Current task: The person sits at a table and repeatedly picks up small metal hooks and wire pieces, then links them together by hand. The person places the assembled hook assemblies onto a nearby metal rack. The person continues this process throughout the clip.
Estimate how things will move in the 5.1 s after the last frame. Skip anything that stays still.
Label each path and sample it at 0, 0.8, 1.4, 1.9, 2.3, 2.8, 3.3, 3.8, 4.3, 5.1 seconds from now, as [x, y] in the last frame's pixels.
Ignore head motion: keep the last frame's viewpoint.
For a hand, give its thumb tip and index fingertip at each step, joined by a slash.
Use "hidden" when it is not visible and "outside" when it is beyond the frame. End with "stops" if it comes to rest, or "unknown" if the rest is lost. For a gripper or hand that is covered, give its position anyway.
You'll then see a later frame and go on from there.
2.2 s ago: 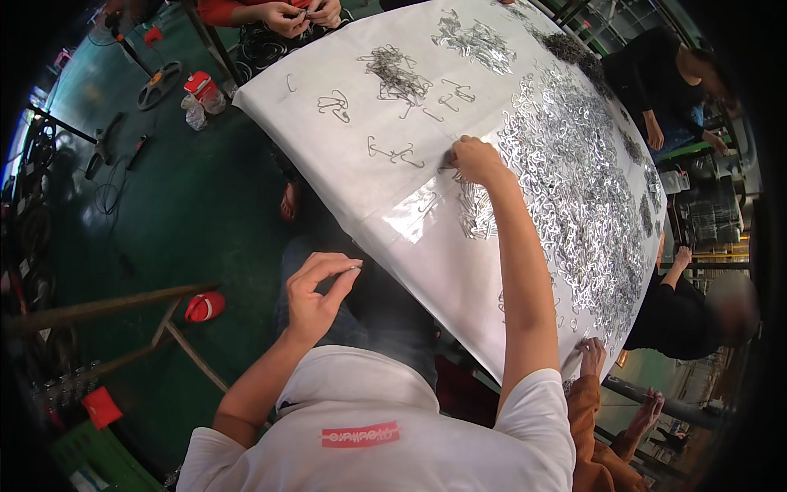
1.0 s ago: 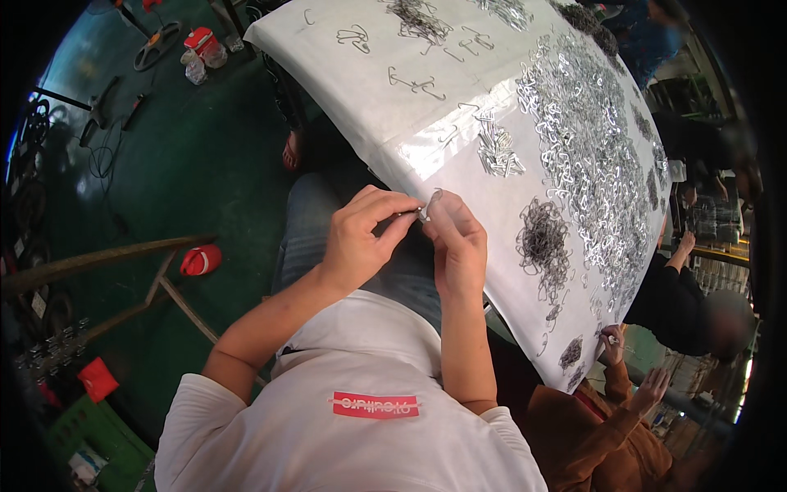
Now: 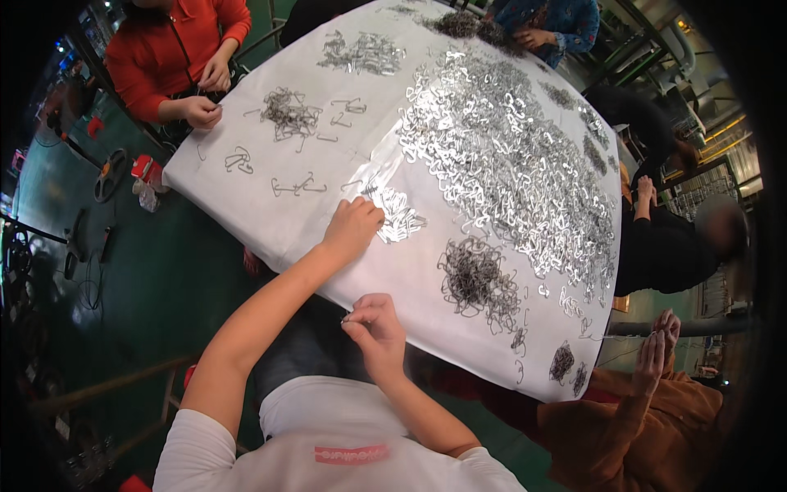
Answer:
bunch of linked metal hooks: [348, 319] [318, 307] [300, 292] [302, 306] [328, 313] [344, 315] [359, 314] [336, 296] [312, 285] [330, 313]
thin dark wire hook: [350, 186] [350, 186] [350, 186] [341, 216] [331, 302] hidden hidden hidden hidden hidden
thin dark wire hook: [334, 225] [334, 225] [334, 225] [334, 225] [334, 225] [334, 225] [334, 225] [334, 225] [334, 225] [329, 300]
flat silver hook: hidden hidden hidden hidden hidden hidden [379, 218] [336, 280] hidden hidden
left hand: [377, 226]/[379, 221] [310, 299]/[315, 289] [294, 301]/[295, 291] [300, 314]/[299, 303] [322, 319]/[320, 306] [326, 278]/[325, 265] [378, 222]/[380, 216] [333, 281]/[334, 274] [309, 294]/[308, 284] [322, 321]/[320, 313]
right hand: [342, 325]/[346, 320] [319, 314]/[323, 309] [361, 206]/[362, 201] [347, 219]/[350, 213] [334, 312]/[346, 296] [353, 319]/[375, 313] [362, 319]/[379, 315] [341, 304]/[355, 302] [342, 273]/[345, 266] [338, 306]/[348, 295]

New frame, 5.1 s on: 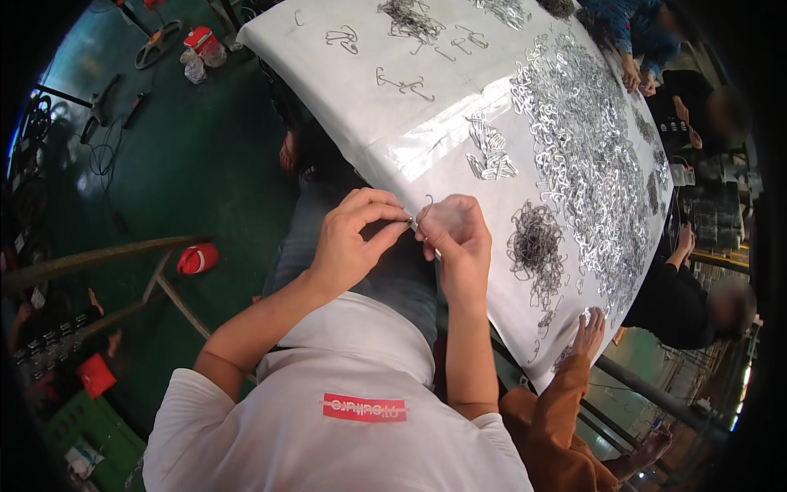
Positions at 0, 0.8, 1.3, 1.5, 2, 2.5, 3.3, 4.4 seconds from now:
bunch of linked metal hooks: [413, 223] [445, 234] [448, 238] [442, 233] [427, 214] [419, 202] [405, 221] [413, 227]
thin dark wire hook: hidden hidden hidden hidden hidden [440, 114] [430, 182] [430, 182]
flat silver hook: hidden hidden hidden [467, 164] [440, 196] hidden hidden hidden
left hand: [400, 229]/[402, 218] [445, 184]/[450, 175] [467, 165]/[480, 160] [460, 168]/[468, 159] [436, 195]/[442, 183] [408, 210]/[415, 198] [400, 228]/[402, 211] [410, 233]/[410, 215]
right hand: [427, 218]/[440, 210] [451, 240]/[472, 249] [453, 244]/[471, 249] [447, 236]/[464, 241] [429, 223]/[445, 226] [436, 121]/[440, 122] [437, 126]/[440, 125] [470, 157]/[471, 152]

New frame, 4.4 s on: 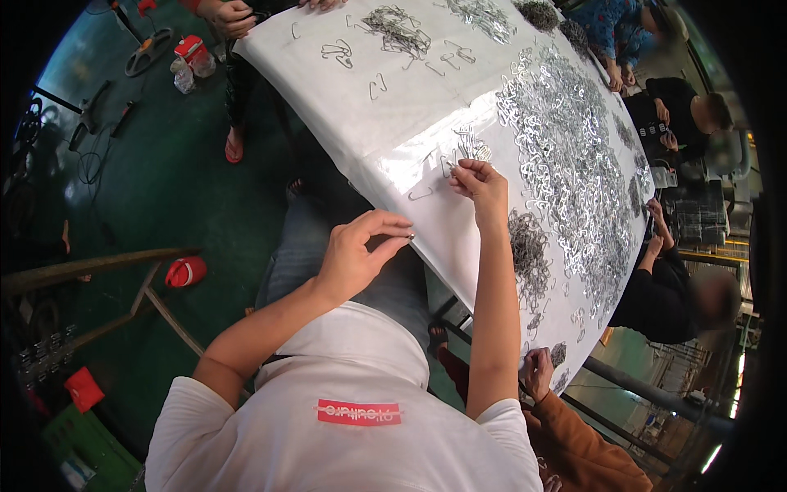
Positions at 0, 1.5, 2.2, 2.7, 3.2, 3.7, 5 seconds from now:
bunch of linked metal hooks: [408, 236] [428, 244] [430, 244] [425, 225] [410, 221] [419, 230] [429, 241]
flat silver hook: hidden hidden [452, 173] [431, 215] hidden hidden hidden
left hand: [405, 241]/[405, 225] [416, 206]/[425, 191] [445, 185]/[447, 180] [423, 219]/[425, 211] [405, 227]/[407, 218] [413, 236]/[415, 227] [440, 168]/[444, 166]
right hand: [459, 169]/[459, 164] [434, 251]/[441, 249] [432, 249]/[438, 248] [418, 236]/[425, 230] [439, 166]/[445, 170] [446, 229]/[440, 230] [437, 242]/[442, 242]

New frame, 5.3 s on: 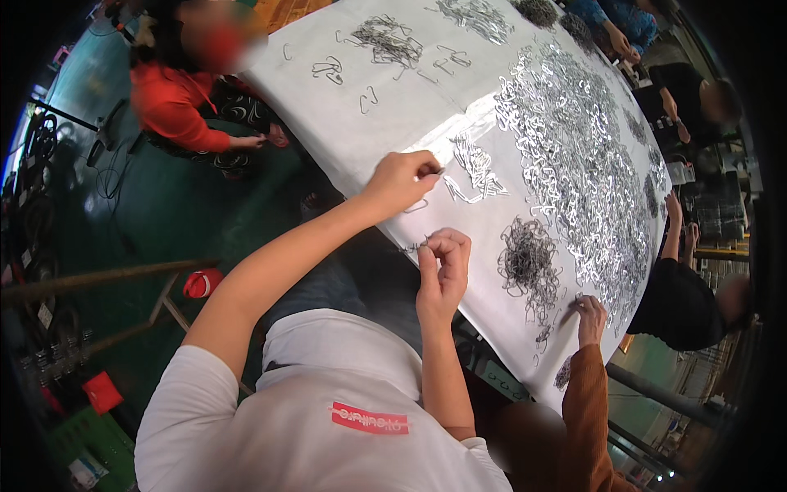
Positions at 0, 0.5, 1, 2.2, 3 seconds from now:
bunch of linked metal hooks: [416, 247] [391, 223] [365, 219] [411, 251] [415, 253]
left hand: [435, 179]/[436, 173] [385, 217]/[387, 208] [367, 222]/[363, 215] [403, 255]/[405, 246] [445, 182]/[446, 178]
right hand: [420, 249]/[424, 246] [391, 230]/[397, 226] [366, 107]/[375, 109] [422, 248]/[424, 244] [421, 257]/[423, 254]

